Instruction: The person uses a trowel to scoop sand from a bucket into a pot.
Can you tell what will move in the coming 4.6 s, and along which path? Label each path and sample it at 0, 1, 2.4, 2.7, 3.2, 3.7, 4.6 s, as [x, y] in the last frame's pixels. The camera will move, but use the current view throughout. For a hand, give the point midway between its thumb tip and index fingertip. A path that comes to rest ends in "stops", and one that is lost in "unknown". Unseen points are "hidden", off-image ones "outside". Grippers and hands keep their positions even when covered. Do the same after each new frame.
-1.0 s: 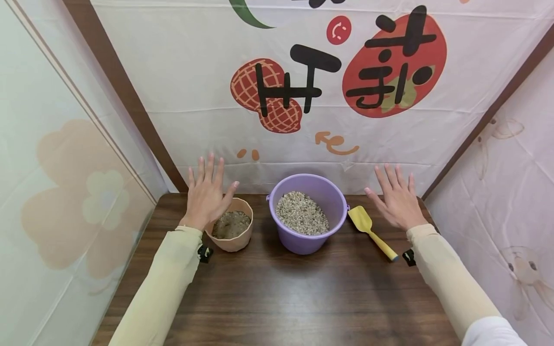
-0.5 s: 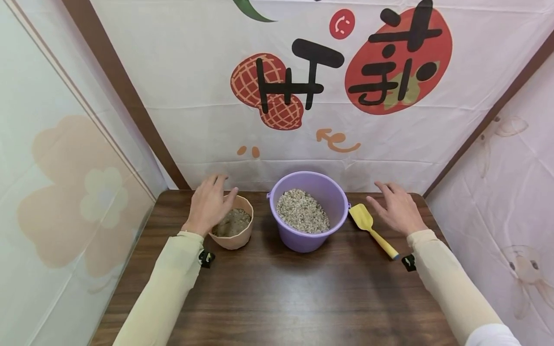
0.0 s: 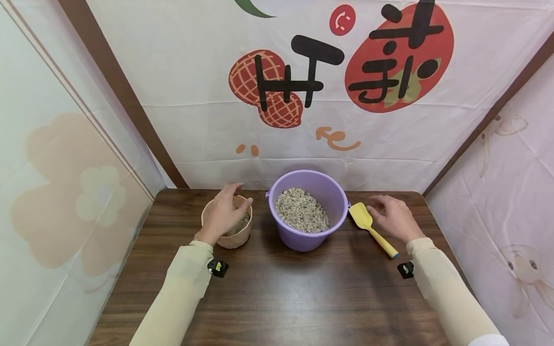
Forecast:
left hand: [237, 191] [269, 203] stops
right hand: [357, 204] [359, 221] [372, 238] [371, 240] [367, 242] [369, 239] [373, 232]

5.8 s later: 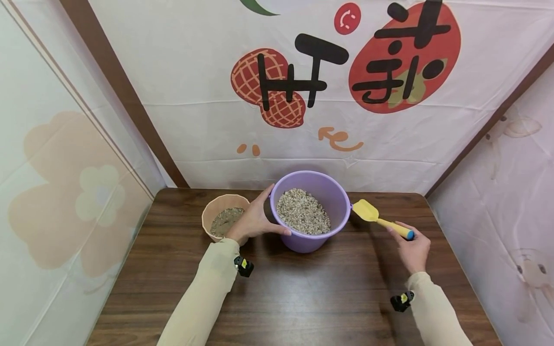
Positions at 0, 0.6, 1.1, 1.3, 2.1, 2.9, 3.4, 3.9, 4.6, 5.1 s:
yellow trowel with blue handle tip: [380, 221] [391, 206] [388, 199] [381, 200] [349, 208] [336, 210] [333, 212] [329, 212] [323, 209] [320, 208]
right hand: [382, 224] [397, 212] [395, 206] [389, 206] [355, 209] [337, 208] [333, 209] [328, 209] [321, 206] [319, 205]

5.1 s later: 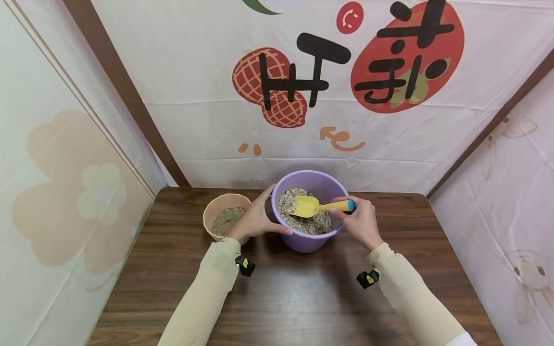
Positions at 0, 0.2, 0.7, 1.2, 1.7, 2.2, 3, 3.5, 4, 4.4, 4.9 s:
yellow trowel with blue handle tip: [321, 208] [321, 208] [320, 206] [318, 204] [318, 203] [318, 203] [315, 203] [319, 202] [326, 201] [330, 200] [332, 197]
right hand: [320, 205] [319, 204] [319, 203] [318, 202] [317, 202] [317, 202] [315, 201] [321, 201] [330, 201] [336, 201] [338, 199]

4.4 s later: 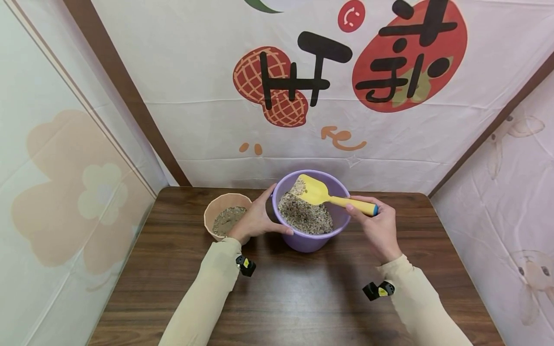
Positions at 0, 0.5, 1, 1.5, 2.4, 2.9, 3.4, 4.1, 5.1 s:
right hand: [337, 201] [339, 199] [342, 198] [343, 202] [342, 210] stops

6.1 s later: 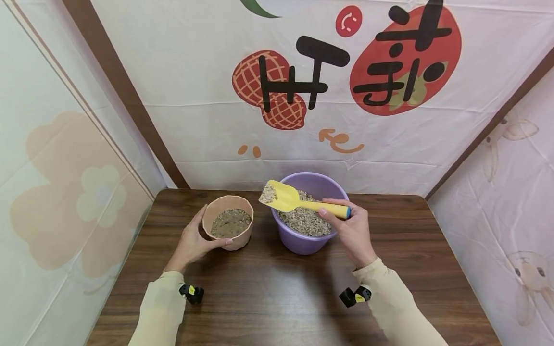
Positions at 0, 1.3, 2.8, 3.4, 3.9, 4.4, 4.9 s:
yellow trowel with blue handle tip: [302, 204] [256, 203] [258, 199] [261, 198] [261, 198] [264, 198] [270, 197]
right hand: [309, 205] [256, 200] [253, 198] [255, 197] [255, 198] [258, 197] [268, 197]

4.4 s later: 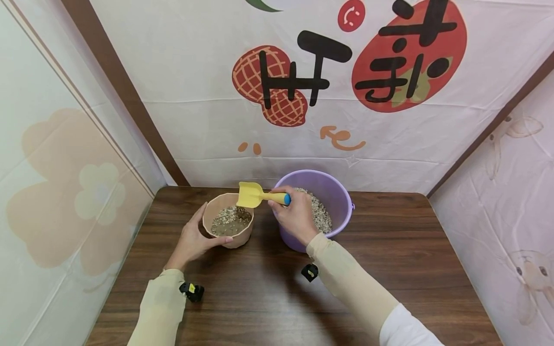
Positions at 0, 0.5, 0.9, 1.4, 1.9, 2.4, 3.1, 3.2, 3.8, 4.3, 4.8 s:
yellow trowel with blue handle tip: [264, 196] [270, 196] [280, 194] [301, 192] [322, 196] [333, 203] [335, 208] stops
right hand: [259, 196] [268, 195] [281, 193] [304, 193] [326, 197] [337, 203] [339, 208] stops

